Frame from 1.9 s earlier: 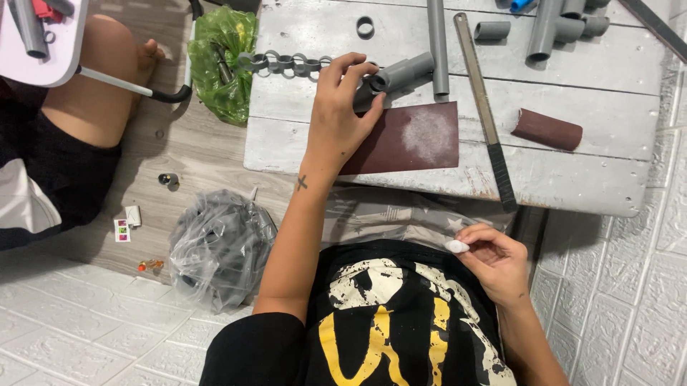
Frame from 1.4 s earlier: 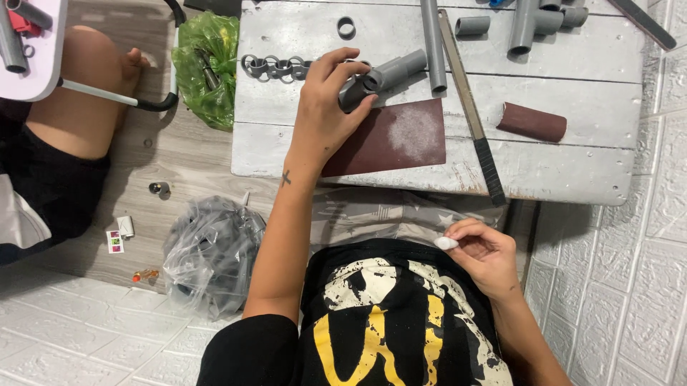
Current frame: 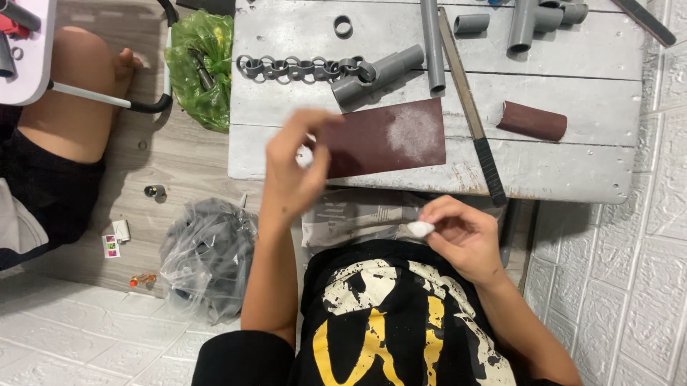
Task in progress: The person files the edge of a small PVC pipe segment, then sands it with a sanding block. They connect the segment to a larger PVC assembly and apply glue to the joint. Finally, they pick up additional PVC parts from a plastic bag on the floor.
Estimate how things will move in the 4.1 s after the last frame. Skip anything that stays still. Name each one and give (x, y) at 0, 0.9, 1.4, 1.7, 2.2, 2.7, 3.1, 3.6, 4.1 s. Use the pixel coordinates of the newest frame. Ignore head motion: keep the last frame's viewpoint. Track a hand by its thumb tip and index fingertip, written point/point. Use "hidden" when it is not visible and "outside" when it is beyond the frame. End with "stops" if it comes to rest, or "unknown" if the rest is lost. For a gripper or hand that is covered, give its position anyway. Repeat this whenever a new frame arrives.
small white tissue wad: (420, 228) (157, 144) (199, 152) (204, 158) (193, 156) (193, 156) (194, 160) (198, 158) (176, 116)
left hand: (322, 140)/(344, 120) (174, 155)/(170, 156) (207, 163)/(207, 163) (214, 157)/(213, 164) (213, 175)/(176, 165) (148, 154)/(106, 136) (202, 154)/(197, 172) (203, 156)/(199, 156) (186, 121)/(180, 122)
right hand: (419, 232)/(427, 219) (386, 82)/(365, 57) (387, 81)/(365, 64) (387, 79)/(368, 61) (392, 80)/(373, 64) (391, 76)/(372, 55) (399, 80)/(382, 60) (395, 80)/(378, 59) (395, 90)/(381, 62)

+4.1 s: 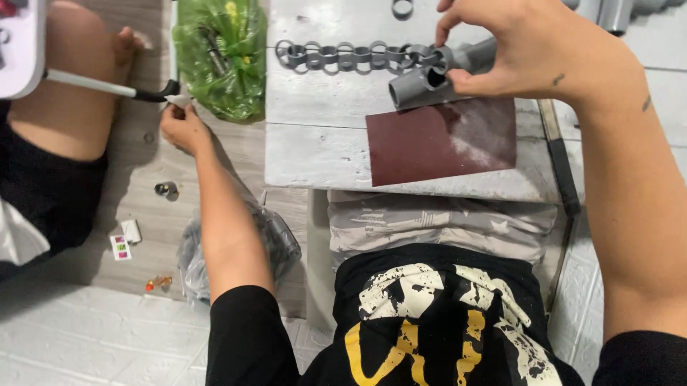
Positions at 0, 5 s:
chain of gray PVC rings: (361, 56) outside
left hand: (189, 106)/(183, 108) (366, 171)/(366, 178)
right hand: (461, 76)/(447, 41) outside

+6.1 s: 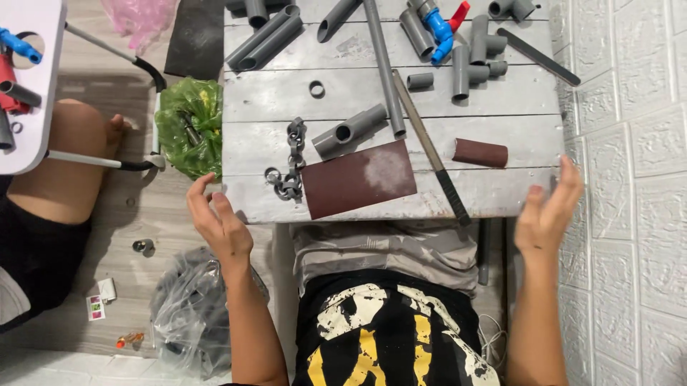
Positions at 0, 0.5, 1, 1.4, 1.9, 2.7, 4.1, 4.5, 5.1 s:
low white plank table: (392, 99) (413, 55) (392, 35) (377, 20) (381, 37) (393, 57) stops
clear plastic bag of gray PVC parts: (202, 309) (202, 309) (202, 309) (202, 309) (202, 309) (202, 309) (202, 210) (199, 163) (211, 182)
left hand: (213, 192)/(212, 174) (228, 141)/(228, 130) (225, 113)/(223, 107) (224, 94)/(213, 81) (321, 201)/(329, 205) (476, 220)/(472, 230) (156, 199)/(163, 193) (173, 188)/(158, 175) (162, 204)/(139, 192)
right hand: (538, 186)/(563, 156) (547, 146)/(568, 125) (512, 128)/(541, 100) (492, 121)/(526, 86) (546, 99)/(545, 68) (533, 74)/(561, 44) (538, 83)/(545, 74) (571, 105)/(563, 107) (263, 217)/(262, 215)

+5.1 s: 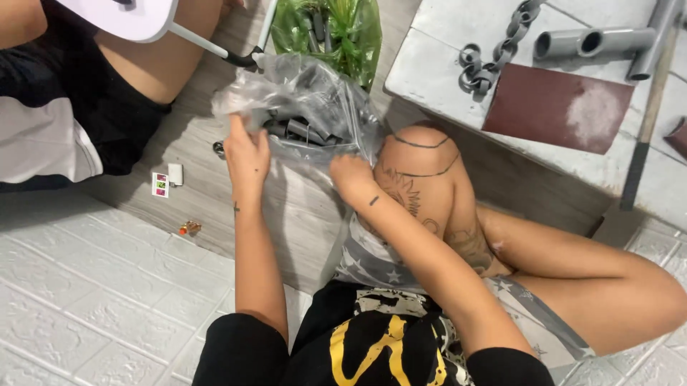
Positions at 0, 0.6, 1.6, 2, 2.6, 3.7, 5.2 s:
clear plastic bag of gray PVC parts: (304, 110) (308, 110) (320, 123) (320, 123) (320, 123) (309, 115) (310, 126)
gray PVC pipe segment with a slit: hidden hidden (464, 216) (562, 225) (527, 206) hidden hidden
gray PVC pipe with notched, angled ends: hidden hidden hidden hidden hidden (318, 137) (532, 224)
left hand: (262, 132)/(243, 111) (297, 141)/(297, 119) (423, 210)/(417, 185) (527, 227)/(528, 201) (492, 198)/(492, 177) (288, 161)/(283, 140) (355, 217)/(349, 224)
right hand: (340, 166)/(339, 162) (331, 180)/(334, 180) (498, 238)/(517, 214) (580, 243)/(599, 225) (545, 228)/(560, 205) (327, 155)/(321, 137) (577, 240)/(588, 220)

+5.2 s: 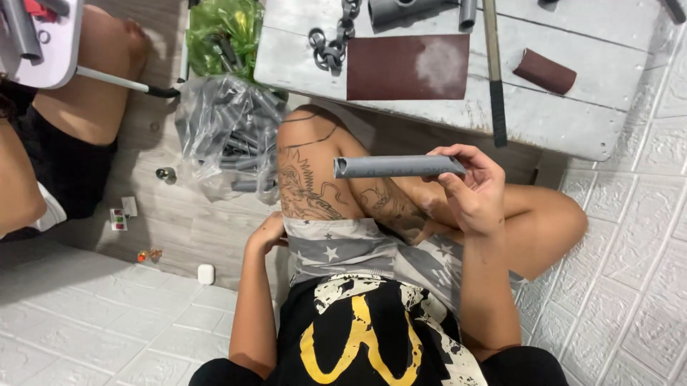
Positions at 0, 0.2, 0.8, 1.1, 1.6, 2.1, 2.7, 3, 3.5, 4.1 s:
clear plastic bag of gray PVC parts: (231, 134) (231, 134) (220, 127) (233, 125) (234, 126) (222, 124) (223, 130) stops
gray PVC pipe with notched, angled ends: (398, 166) (390, 166) (217, 145) (232, 141) (232, 141) hidden hidden hidden hidden hidden
slim gray PVC pipe segment: hidden hidden hidden (232, 160) (228, 167) (193, 160) (449, 193) (416, 201) hidden hidden
wide gray PVC pipe with slanted end: hidden hidden hidden hidden hidden hidden (245, 143) (242, 145) (167, 131) (402, 170)
left hand: (291, 210)/(294, 220) (268, 199)/(271, 209) (141, 152)/(144, 113) (213, 163)/(218, 152) (205, 174)/(204, 166) (195, 191)/(189, 205) (295, 182)/(294, 193) (225, 158)/(225, 148) (181, 161)/(186, 164) (249, 159)/(252, 178)
right hand: (437, 172)/(445, 152) (422, 175)/(431, 157) (240, 155)/(232, 146) (259, 145)/(258, 146) (256, 159)/(257, 155) (239, 167)/(240, 146) (451, 209)/(470, 209) (419, 200)/(434, 209) (237, 168)/(240, 161) (377, 179)/(398, 189)

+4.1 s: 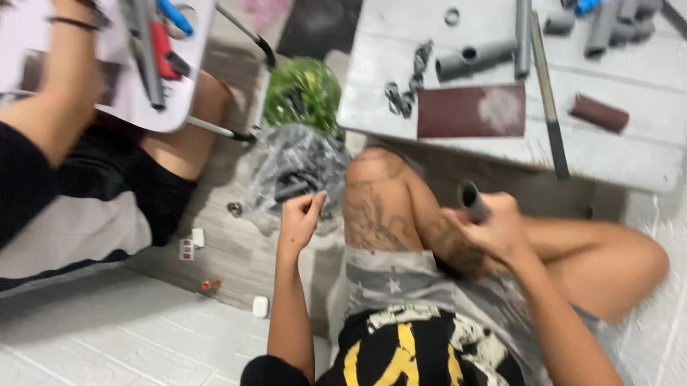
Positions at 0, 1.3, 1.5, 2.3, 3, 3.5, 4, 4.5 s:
clear plastic bag of gray PVC parts: (297, 174) (297, 169) (297, 167) (284, 168) (283, 158) (298, 159) (299, 166) (305, 170)
wide gray PVC pipe with slanted end: (473, 203) (282, 202) (283, 204) (269, 191) hidden hidden hidden hidden
left hand: (323, 195)/(324, 213) (283, 202)/(268, 175) (277, 199)/(271, 183) (250, 187)/(240, 168) (262, 160)/(240, 135) (302, 165)/(286, 150) (299, 196)/(273, 179) (321, 193)/(315, 183)
right hand: (444, 213)/(464, 222) (298, 210)/(277, 206) (286, 217)/(277, 207) (276, 210)/(273, 202) (324, 158)/(304, 136) (336, 154)/(329, 147) (350, 165)/(321, 150) (344, 149)/(348, 128)

